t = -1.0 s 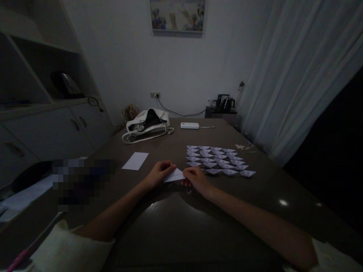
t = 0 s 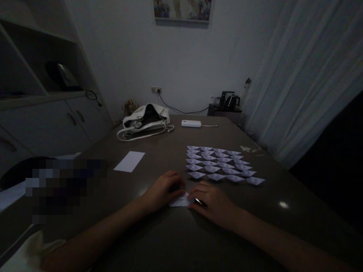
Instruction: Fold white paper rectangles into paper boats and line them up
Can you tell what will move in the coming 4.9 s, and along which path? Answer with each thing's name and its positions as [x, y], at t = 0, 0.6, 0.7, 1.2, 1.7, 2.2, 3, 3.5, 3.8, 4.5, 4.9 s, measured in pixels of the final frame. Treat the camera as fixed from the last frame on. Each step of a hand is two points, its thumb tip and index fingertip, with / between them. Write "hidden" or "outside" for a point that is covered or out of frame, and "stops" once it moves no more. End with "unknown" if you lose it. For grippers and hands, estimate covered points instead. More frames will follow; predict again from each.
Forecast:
left hand: [184, 190]/[184, 189] [178, 208]/[181, 200] [179, 209]/[181, 200] [180, 209]/[183, 201] [180, 207]/[182, 202] [182, 207]/[181, 202] [181, 197]/[180, 199] [180, 195]/[182, 197] [179, 195]/[185, 201] [176, 197]/[185, 203] [167, 198]/[176, 204]
right hand: [190, 207]/[186, 202] [190, 209]/[187, 201] [191, 209]/[187, 201] [192, 209]/[188, 203] [193, 202]/[189, 204] [189, 202]/[190, 202] [190, 198]/[188, 194] [193, 198]/[185, 200] [196, 201]/[188, 202] [205, 199]/[197, 204] [204, 199]/[197, 204]

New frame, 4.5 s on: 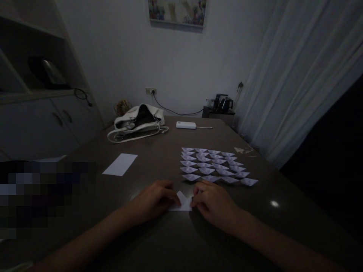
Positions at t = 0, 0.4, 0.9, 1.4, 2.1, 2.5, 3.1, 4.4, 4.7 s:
left hand: [170, 201]/[180, 207] [161, 203]/[170, 208] [160, 200]/[165, 207] [168, 202]/[179, 204] [162, 198]/[171, 206] [159, 197]/[165, 207] [159, 197]/[165, 205] [163, 199]/[172, 207] [172, 201]/[177, 200]
right hand: [200, 202]/[192, 208] [199, 203]/[192, 208] [201, 202]/[193, 207] [200, 202]/[193, 207] [200, 203]/[192, 207] [201, 203]/[193, 208] [189, 213]/[176, 208] [198, 205]/[193, 210] [198, 206]/[194, 210]

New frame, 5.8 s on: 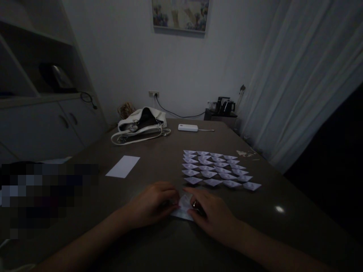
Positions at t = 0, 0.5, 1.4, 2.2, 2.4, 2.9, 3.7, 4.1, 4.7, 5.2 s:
partly folded white paper: [183, 208] [181, 206] [182, 209] [182, 215] [183, 214] [184, 210] [186, 207] [186, 203] stops
left hand: [176, 205]/[179, 206] [174, 210]/[177, 204] [179, 213]/[179, 215] [176, 217]/[174, 217] [175, 219]/[175, 218] [177, 211]/[176, 215] [179, 212]/[183, 202] [179, 206]/[182, 200] [179, 205]/[181, 204] [184, 202]/[183, 214]
right hand: [191, 211]/[184, 190] [193, 209]/[184, 194] [189, 214]/[188, 215] [189, 214]/[190, 219] [192, 216]/[190, 219] [191, 210]/[187, 212] [189, 203]/[190, 203] [190, 197]/[187, 200] [190, 202]/[185, 198] [188, 200]/[187, 209]

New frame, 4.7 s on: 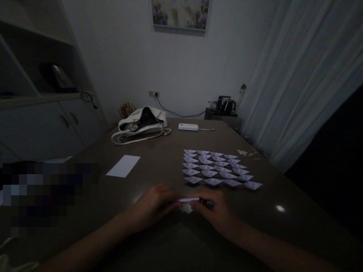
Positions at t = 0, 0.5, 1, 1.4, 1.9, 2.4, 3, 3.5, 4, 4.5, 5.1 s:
partly folded white paper: [188, 201] [187, 204] [187, 205] [187, 207] [186, 209] [187, 209] [186, 208] [186, 211] [180, 226] [182, 221] [188, 211]
left hand: [180, 204]/[182, 204] [184, 201]/[183, 213] [186, 202]/[185, 214] [187, 203]/[184, 216] [186, 203]/[182, 218] [185, 206]/[180, 218] [184, 204]/[177, 218] [183, 207]/[177, 219] [187, 217]/[181, 224] [185, 214]/[181, 222] [183, 206]/[175, 219]
right hand: [190, 202]/[185, 198] [188, 199]/[187, 208] [188, 199]/[190, 210] [189, 200]/[189, 210] [188, 200]/[187, 210] [187, 202]/[187, 211] [191, 196]/[191, 213] [190, 198]/[194, 213] [186, 214]/[190, 227] [187, 205]/[193, 225] [192, 194]/[197, 212]

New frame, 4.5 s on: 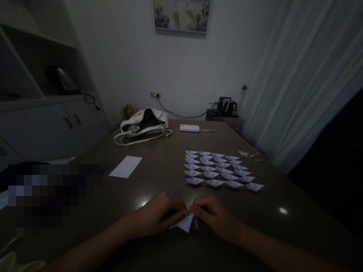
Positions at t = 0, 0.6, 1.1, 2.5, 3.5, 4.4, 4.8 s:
partly folded white paper: [184, 222] [189, 212] [196, 197] [188, 200] [188, 203] [187, 209] [188, 206]
left hand: [187, 215]/[183, 223] [185, 207]/[177, 220] [182, 206]/[178, 216] [182, 205]/[178, 206] [181, 202]/[177, 211] [183, 208]/[181, 218] [185, 205]/[180, 216]
right hand: [189, 206]/[195, 226] [193, 195]/[199, 213] [201, 185]/[206, 197] [195, 189]/[197, 200] [191, 197]/[189, 202] [190, 205]/[187, 210] [189, 206]/[189, 208]

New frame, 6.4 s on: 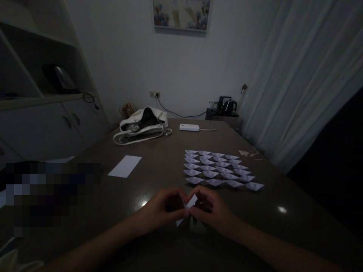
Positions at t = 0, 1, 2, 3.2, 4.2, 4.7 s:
partly folded white paper: [188, 207] [192, 207] [191, 223] [192, 222] [191, 202] [188, 207]
left hand: [190, 215]/[188, 207] [187, 210]/[191, 200] [189, 219]/[191, 216] [189, 222]/[190, 219] [187, 205]/[181, 201] [187, 207]/[189, 202]
right hand: [188, 211]/[189, 202] [192, 202]/[192, 189] [188, 219]/[185, 201] [186, 216]/[187, 199] [191, 202]/[191, 205] [189, 206]/[191, 208]

